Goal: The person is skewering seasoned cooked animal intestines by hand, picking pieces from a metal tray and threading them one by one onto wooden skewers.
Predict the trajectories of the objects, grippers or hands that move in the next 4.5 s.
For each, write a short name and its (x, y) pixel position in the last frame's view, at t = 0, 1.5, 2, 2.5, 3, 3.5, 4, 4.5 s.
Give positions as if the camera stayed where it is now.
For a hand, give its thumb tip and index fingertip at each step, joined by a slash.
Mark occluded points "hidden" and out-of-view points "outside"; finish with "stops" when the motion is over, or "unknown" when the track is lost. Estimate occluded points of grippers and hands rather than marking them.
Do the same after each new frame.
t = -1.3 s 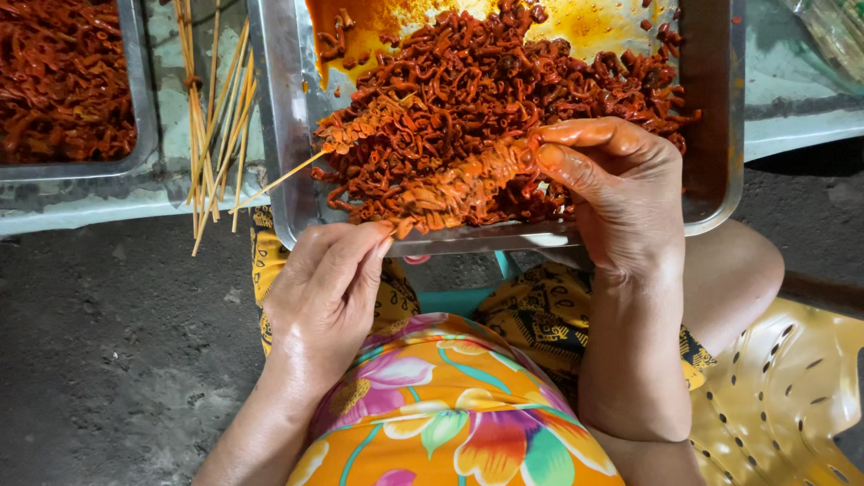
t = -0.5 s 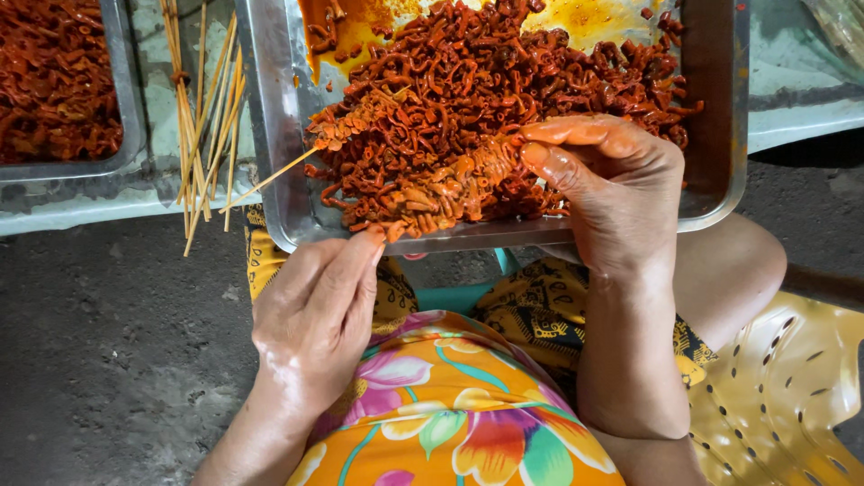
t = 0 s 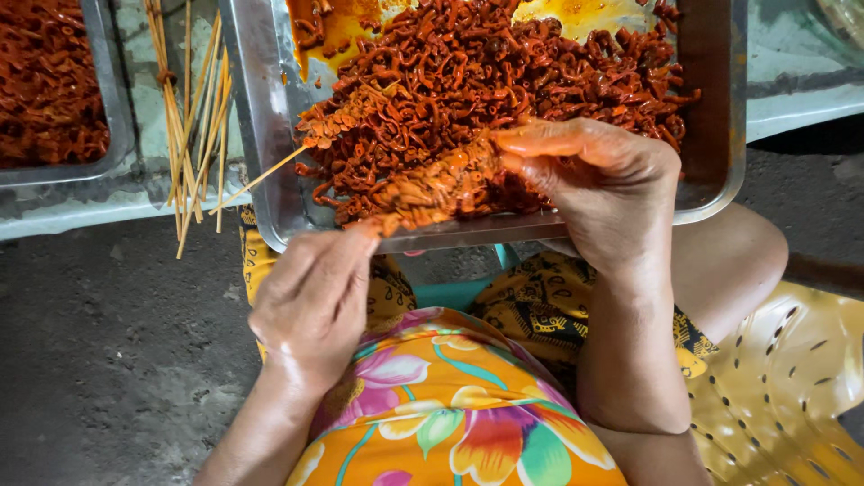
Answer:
wooden skewer with red intestines: (436, 184) (465, 191) (463, 191) (459, 193) (469, 189) (469, 180) (467, 192) (464, 190)
left hand: (368, 237)/(369, 223) (386, 246)/(378, 233) (383, 242)/(380, 228) (404, 243)/(395, 228) (407, 248)/(402, 230) (410, 241)/(396, 228) (395, 241)/(383, 228) (394, 239)/(389, 221)
right hand: (517, 164)/(523, 151) (544, 151)/(543, 130) (541, 163)/(539, 139) (457, 232)/(454, 133) (450, 208)/(455, 132) (427, 225)/(435, 125) (469, 235)/(471, 123) (477, 197)/(489, 139)

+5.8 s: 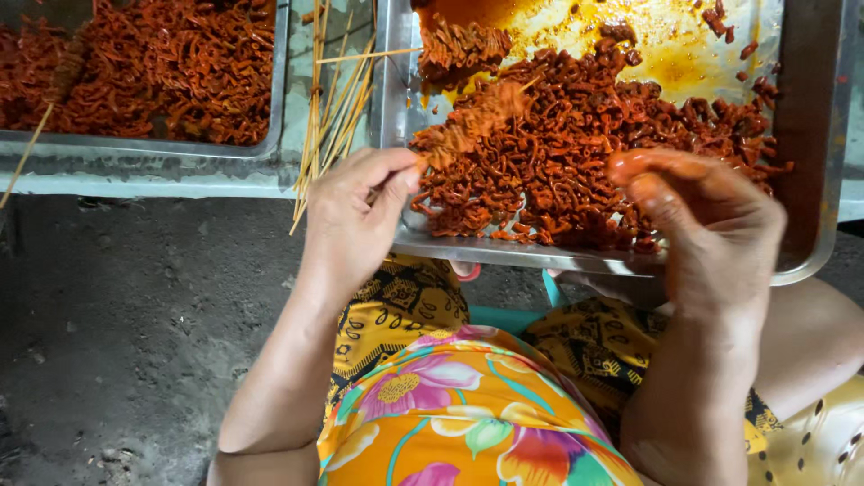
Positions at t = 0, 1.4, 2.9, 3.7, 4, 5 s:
wooden skewer with red intestines: (470, 124) (544, 181) (541, 195) (524, 195) (441, 140) (438, 154)
left hand: (411, 172)/(413, 160) (473, 227)/(479, 205) (477, 235)/(479, 220) (468, 226)/(470, 213) (391, 192)/(385, 179) (389, 201)/(382, 191)
right hand: (637, 184)/(648, 163) (610, 168)/(591, 158) (555, 196)/(567, 161) (569, 178)/(554, 164) (575, 168)/(587, 146) (530, 156)/(510, 118)

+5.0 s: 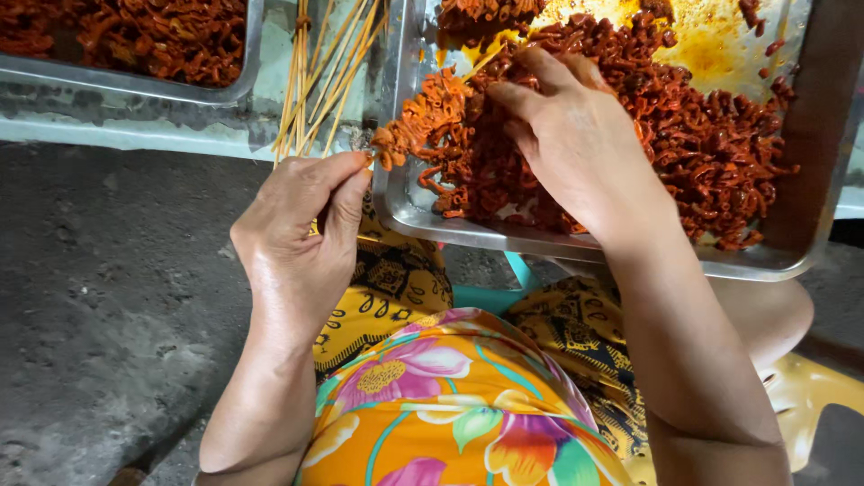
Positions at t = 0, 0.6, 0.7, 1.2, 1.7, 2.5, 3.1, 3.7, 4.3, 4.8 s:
wooden skewer with red intestines: (424, 117) (434, 125) (432, 130) (434, 136) (436, 137) (447, 139) (450, 153) (468, 163) (469, 163) (472, 169)
red seasoned intestine piece: hidden hidden hidden hidden hidden hidden (573, 116) (554, 130) (559, 131) (559, 137)
left hand: (366, 173)/(358, 161) (372, 176)/(364, 169) (371, 179)/(363, 168) (374, 181)/(366, 170) (375, 182)/(368, 167) (384, 182)/(377, 170) (387, 193)/(380, 179) (402, 207)/(397, 187) (402, 204)/(401, 181) (403, 206)/(404, 184)
right hand: (520, 122)/(501, 77) (681, 164)/(663, 131) (713, 143)/(713, 103) (542, 153)/(558, 132) (622, 142)/(640, 126) (573, 103)/(575, 77) (592, 131)/(599, 98) (577, 133)/(575, 106) (590, 130)/(584, 111) (597, 137)/(596, 118)

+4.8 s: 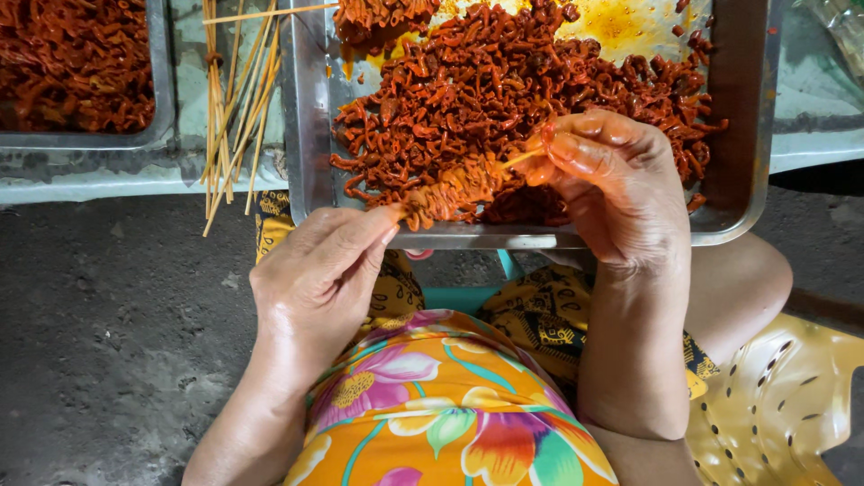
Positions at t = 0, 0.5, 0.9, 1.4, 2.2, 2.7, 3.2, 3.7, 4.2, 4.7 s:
wooden skewer with red intestines: (452, 189) (463, 189) (448, 179) (450, 181) (447, 179) (447, 177) (451, 183) (459, 188) (441, 179) (401, 167)
red seasoned intestine piece: (536, 151) (529, 157) (512, 142) (521, 135) (520, 134) (517, 127) (519, 136) (498, 166) (473, 154) hidden
left hand: (389, 228)/(387, 208) (401, 229)/(396, 209) (392, 224)/(385, 209) (394, 226)/(386, 211) (392, 223)/(386, 208) (391, 228)/(387, 208) (392, 229)/(390, 207) (401, 229)/(399, 211) (385, 224)/(378, 210) (346, 215)/(333, 206)
right hand: (572, 148)/(569, 130) (547, 152)/(550, 126) (542, 154)/(512, 168) (560, 121)/(558, 98) (546, 132)/(552, 110) (541, 141)/(558, 114) (554, 139)/(557, 120) (521, 169)/(535, 147) (652, 112)/(672, 86) (558, 166)/(560, 140)

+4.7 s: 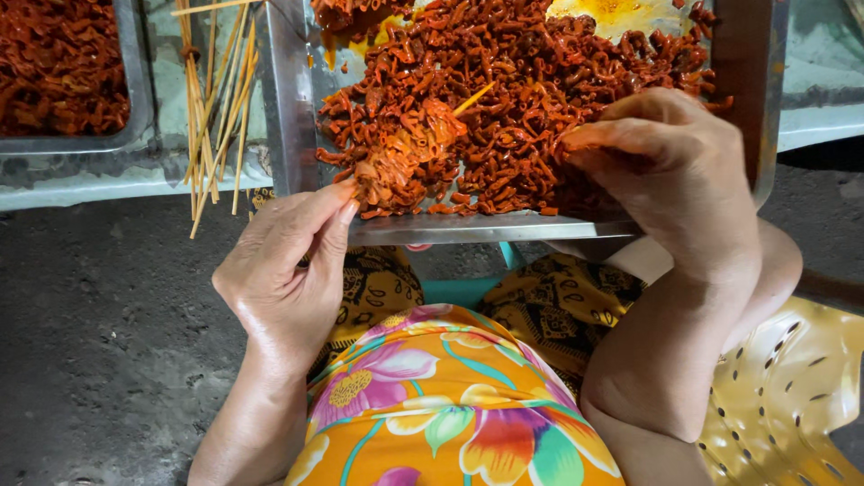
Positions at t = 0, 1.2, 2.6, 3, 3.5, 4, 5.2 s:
wooden skewer with red intestines: (408, 151) (408, 138) (409, 135) (407, 135) (407, 140) (411, 140) (441, 175)
left hand: (348, 202)/(335, 192) (348, 194)/(335, 180) (349, 194)/(336, 180) (347, 195)/(333, 184) (349, 199)/(336, 185) (352, 196)/(338, 185) (370, 227)/(365, 204)
right hand: (573, 155)/(577, 127) (557, 144)/(561, 122) (522, 171)/(534, 158) (536, 155)/(523, 146) (519, 158)/(524, 139) (448, 187)/(448, 174) (552, 127)/(550, 109)

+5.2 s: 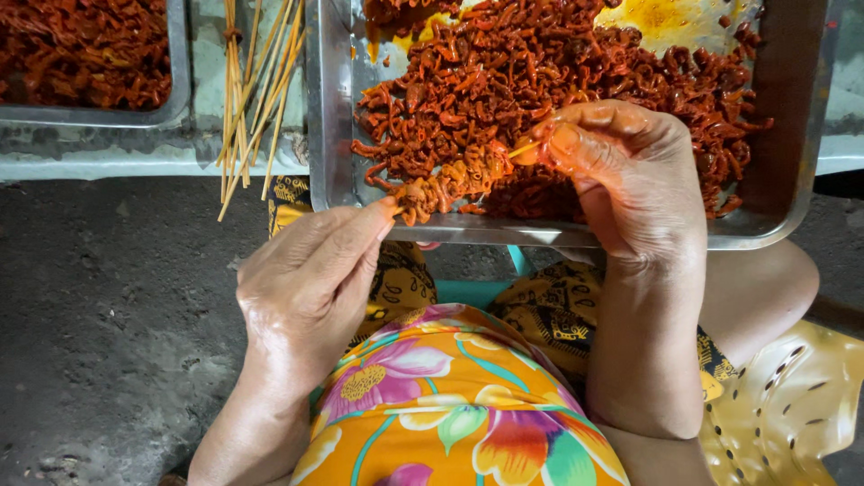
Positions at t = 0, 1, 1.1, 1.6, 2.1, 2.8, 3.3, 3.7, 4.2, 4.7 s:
wooden skewer with red intestines: (455, 180) (439, 145) (435, 143) (423, 141) (424, 151) (416, 152) (424, 148) (420, 144) (426, 147) (430, 149)
red seasoned intestine piece: (527, 149) (475, 108) (468, 107) (457, 102) hidden hidden hidden hidden hidden hidden
left hand: (381, 228)/(379, 205) (368, 197)/(361, 187) (363, 196)/(354, 185) (356, 195)/(347, 184) (352, 201)/(344, 191) (351, 203)/(340, 195) (357, 199)/(346, 188) (355, 199)/(341, 187) (359, 200)/(346, 185) (358, 198)/(347, 190)
right hand: (568, 137)/(567, 119) (503, 178)/(507, 163) (526, 170)/(532, 156) (567, 157)/(568, 140) (505, 148)/(505, 131) (563, 157)/(570, 144) (494, 203)/(499, 184) (525, 196)/(515, 177) (534, 177)/(536, 167) (520, 197)/(531, 176)

